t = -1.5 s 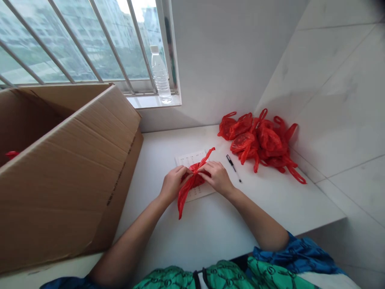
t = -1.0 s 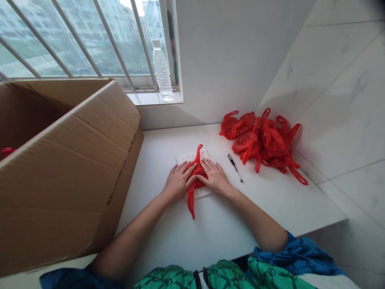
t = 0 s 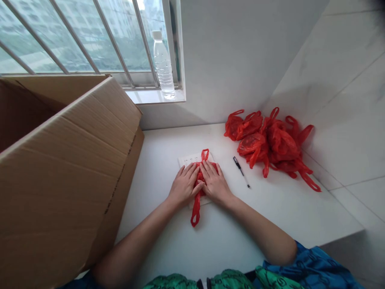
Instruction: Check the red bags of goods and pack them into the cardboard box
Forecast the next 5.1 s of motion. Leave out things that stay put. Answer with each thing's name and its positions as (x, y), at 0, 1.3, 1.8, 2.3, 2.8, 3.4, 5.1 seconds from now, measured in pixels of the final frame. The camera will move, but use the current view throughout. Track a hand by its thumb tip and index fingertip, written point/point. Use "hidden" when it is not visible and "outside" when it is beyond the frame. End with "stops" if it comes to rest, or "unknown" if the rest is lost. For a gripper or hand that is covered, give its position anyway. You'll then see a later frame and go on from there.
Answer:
left hand: (203, 183)/(201, 168) (203, 182)/(202, 169) (195, 170)/(197, 169) (203, 179)/(197, 174) (202, 183)/(199, 174) (201, 181)/(199, 174) unknown
right hand: (199, 181)/(200, 165) (199, 181)/(200, 165) (228, 159)/(224, 154) (227, 161)/(222, 157) (225, 162)/(220, 159) (225, 163)/(220, 159) (212, 176)/(209, 172)

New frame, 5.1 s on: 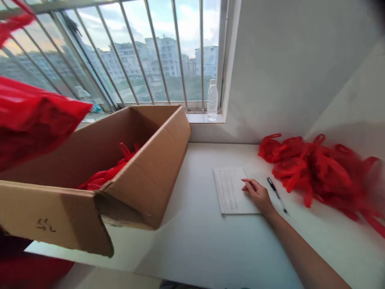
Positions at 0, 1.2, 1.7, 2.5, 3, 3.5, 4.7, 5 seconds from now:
red plastic bag of goods: hidden hidden hidden (327, 155) (331, 141) (233, 181) stops

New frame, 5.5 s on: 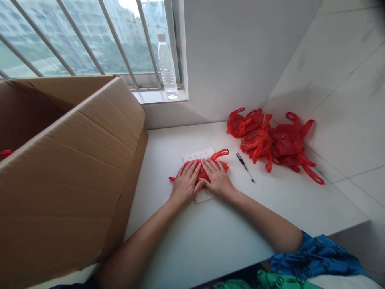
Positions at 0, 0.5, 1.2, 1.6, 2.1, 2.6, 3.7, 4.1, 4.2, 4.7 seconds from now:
red plastic bag of goods: (201, 173) (200, 171) (201, 172) (202, 172) (201, 172) (202, 176) (201, 174) (216, 168) (230, 158) (233, 158)
left hand: (204, 180)/(201, 165) (204, 179)/(200, 164) (205, 180)/(202, 165) (205, 179)/(202, 166) (205, 179)/(202, 166) (202, 176)/(203, 169) (189, 163)/(186, 157) (200, 168)/(198, 157) (199, 171)/(197, 160) (198, 177)/(197, 167)
right hand: (201, 179)/(201, 162) (200, 178)/(201, 162) (200, 179)/(201, 163) (200, 179)/(202, 163) (201, 178)/(202, 163) (202, 181)/(201, 164) (220, 164)/(216, 163) (221, 162)/(220, 152) (236, 153)/(235, 145) (240, 152)/(239, 144)

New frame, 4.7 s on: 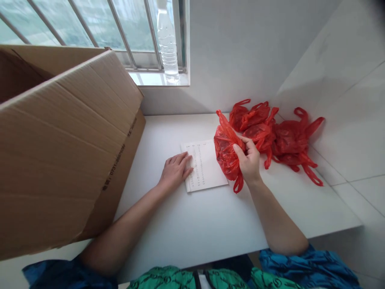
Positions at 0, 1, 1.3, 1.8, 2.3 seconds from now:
red plastic bag of goods: (229, 151) (214, 163) (211, 163) (211, 164) (214, 165)
left hand: (192, 168)/(191, 158) (217, 171)/(216, 152) (219, 171)/(214, 150) (219, 172)/(214, 151) (212, 160)/(208, 145)
right hand: (236, 145)/(237, 137) (218, 162)/(211, 149) (212, 157)/(210, 145) (210, 158)/(210, 146) (215, 154)/(218, 143)

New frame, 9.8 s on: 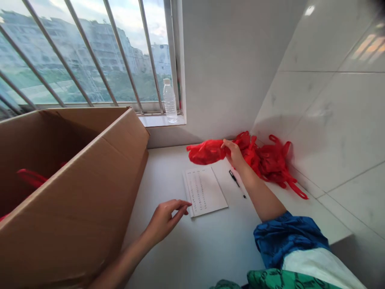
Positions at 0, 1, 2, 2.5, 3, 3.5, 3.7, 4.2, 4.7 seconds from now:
red plastic bag of goods: (208, 152) (199, 182) (198, 181) (198, 182) (198, 180) (199, 183) (200, 178) stops
left hand: (186, 206)/(192, 206) (194, 175)/(198, 170) (192, 173)/(195, 174) (194, 177)/(196, 175) (192, 174)/(193, 174) (195, 174)/(197, 177) (190, 171)/(192, 173) (187, 168)/(189, 168) (182, 165)/(189, 170)
right hand: (224, 142)/(220, 150) (206, 175)/(205, 176) (209, 170)/(209, 174) (206, 172)/(207, 172) (210, 166)/(211, 170) (206, 172)/(208, 175) (213, 164)/(217, 168) (217, 165)/(218, 167) (232, 156)/(235, 151)

